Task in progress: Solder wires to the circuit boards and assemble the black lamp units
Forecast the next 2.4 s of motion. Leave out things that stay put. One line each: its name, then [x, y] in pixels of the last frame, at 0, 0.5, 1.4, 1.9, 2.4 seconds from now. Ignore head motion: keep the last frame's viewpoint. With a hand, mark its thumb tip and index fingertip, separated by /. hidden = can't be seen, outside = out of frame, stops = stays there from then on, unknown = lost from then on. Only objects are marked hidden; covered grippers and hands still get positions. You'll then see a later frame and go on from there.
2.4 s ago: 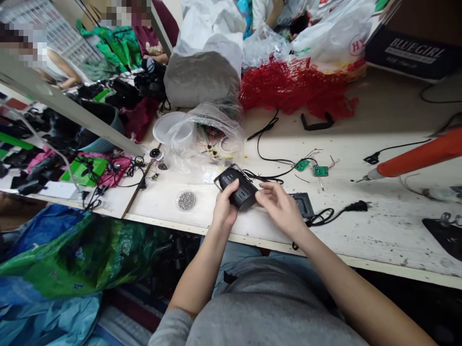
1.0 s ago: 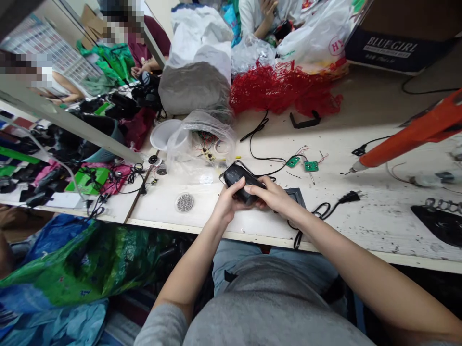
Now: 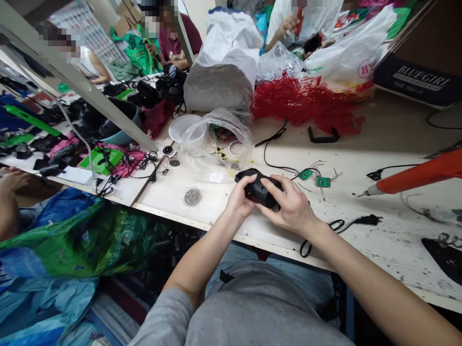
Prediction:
black lamp unit with power cord: [260, 189] [258, 186] [249, 191] [251, 193] [258, 199]
left hand: [257, 174]/[255, 176] [258, 171]/[259, 175] [245, 186]/[254, 187] [250, 195]/[251, 190] [264, 206]/[264, 198]
right hand: [260, 201]/[258, 180] [260, 205]/[254, 188] [266, 209]/[265, 216] [269, 212]/[270, 218] [268, 219]/[275, 208]

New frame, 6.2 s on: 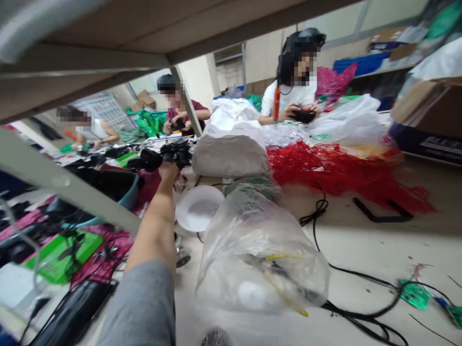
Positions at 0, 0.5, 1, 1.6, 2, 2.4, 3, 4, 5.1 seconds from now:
black power cord with green circuit board: hidden [118, 111] hidden hidden outside outside outside outside outside

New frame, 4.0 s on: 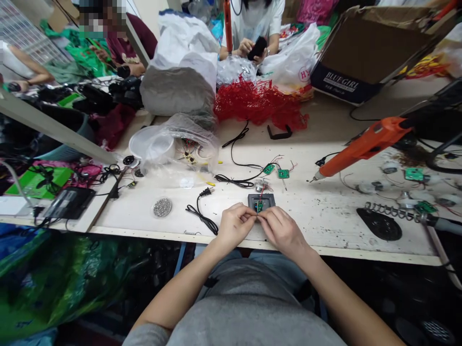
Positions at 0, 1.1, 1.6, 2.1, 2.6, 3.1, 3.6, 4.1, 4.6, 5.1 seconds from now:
soldering iron: [442, 223] [442, 223] [384, 240] [336, 255] [296, 267] [294, 268] [290, 270] [301, 269] stops

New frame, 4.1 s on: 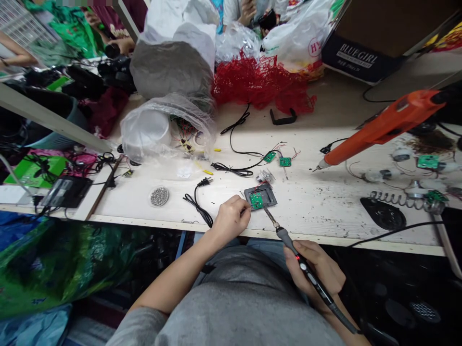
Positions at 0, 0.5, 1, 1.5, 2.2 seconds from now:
soldering iron: [299, 259] [299, 258] [299, 257] [302, 256] [314, 254]
left hand: [246, 207]/[249, 211] [246, 207]/[249, 211] [245, 207]/[249, 211] [245, 207]/[249, 211] [194, 212]/[211, 210]
right hand: [288, 246]/[290, 247] [288, 245]/[290, 248] [287, 244]/[290, 246] [289, 243]/[294, 243] [298, 241]/[304, 242]

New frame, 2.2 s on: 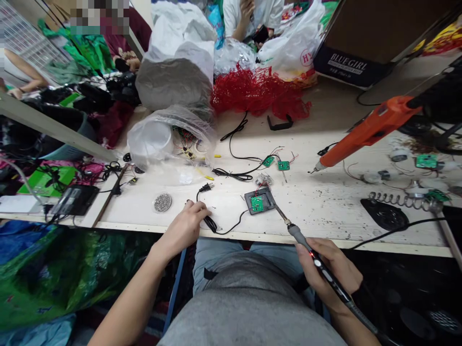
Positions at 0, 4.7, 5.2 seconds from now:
left hand: [196, 216]/[213, 214] outside unknown

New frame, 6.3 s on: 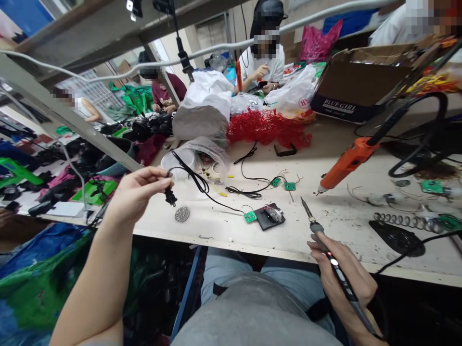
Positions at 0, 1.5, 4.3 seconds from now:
black power cord with circuit board and round motor part: [196, 179] [200, 193] [203, 192]
soldering iron: [331, 258] [291, 210] [387, 278]
black rectangular plastic base plate: [269, 217] [271, 224] [271, 232]
left hand: [175, 182]/[167, 173] [272, 236]/[267, 213] [261, 221]/[264, 225]
right hand: [314, 247]/[317, 236] [285, 206]/[275, 205] [357, 260]/[360, 248]

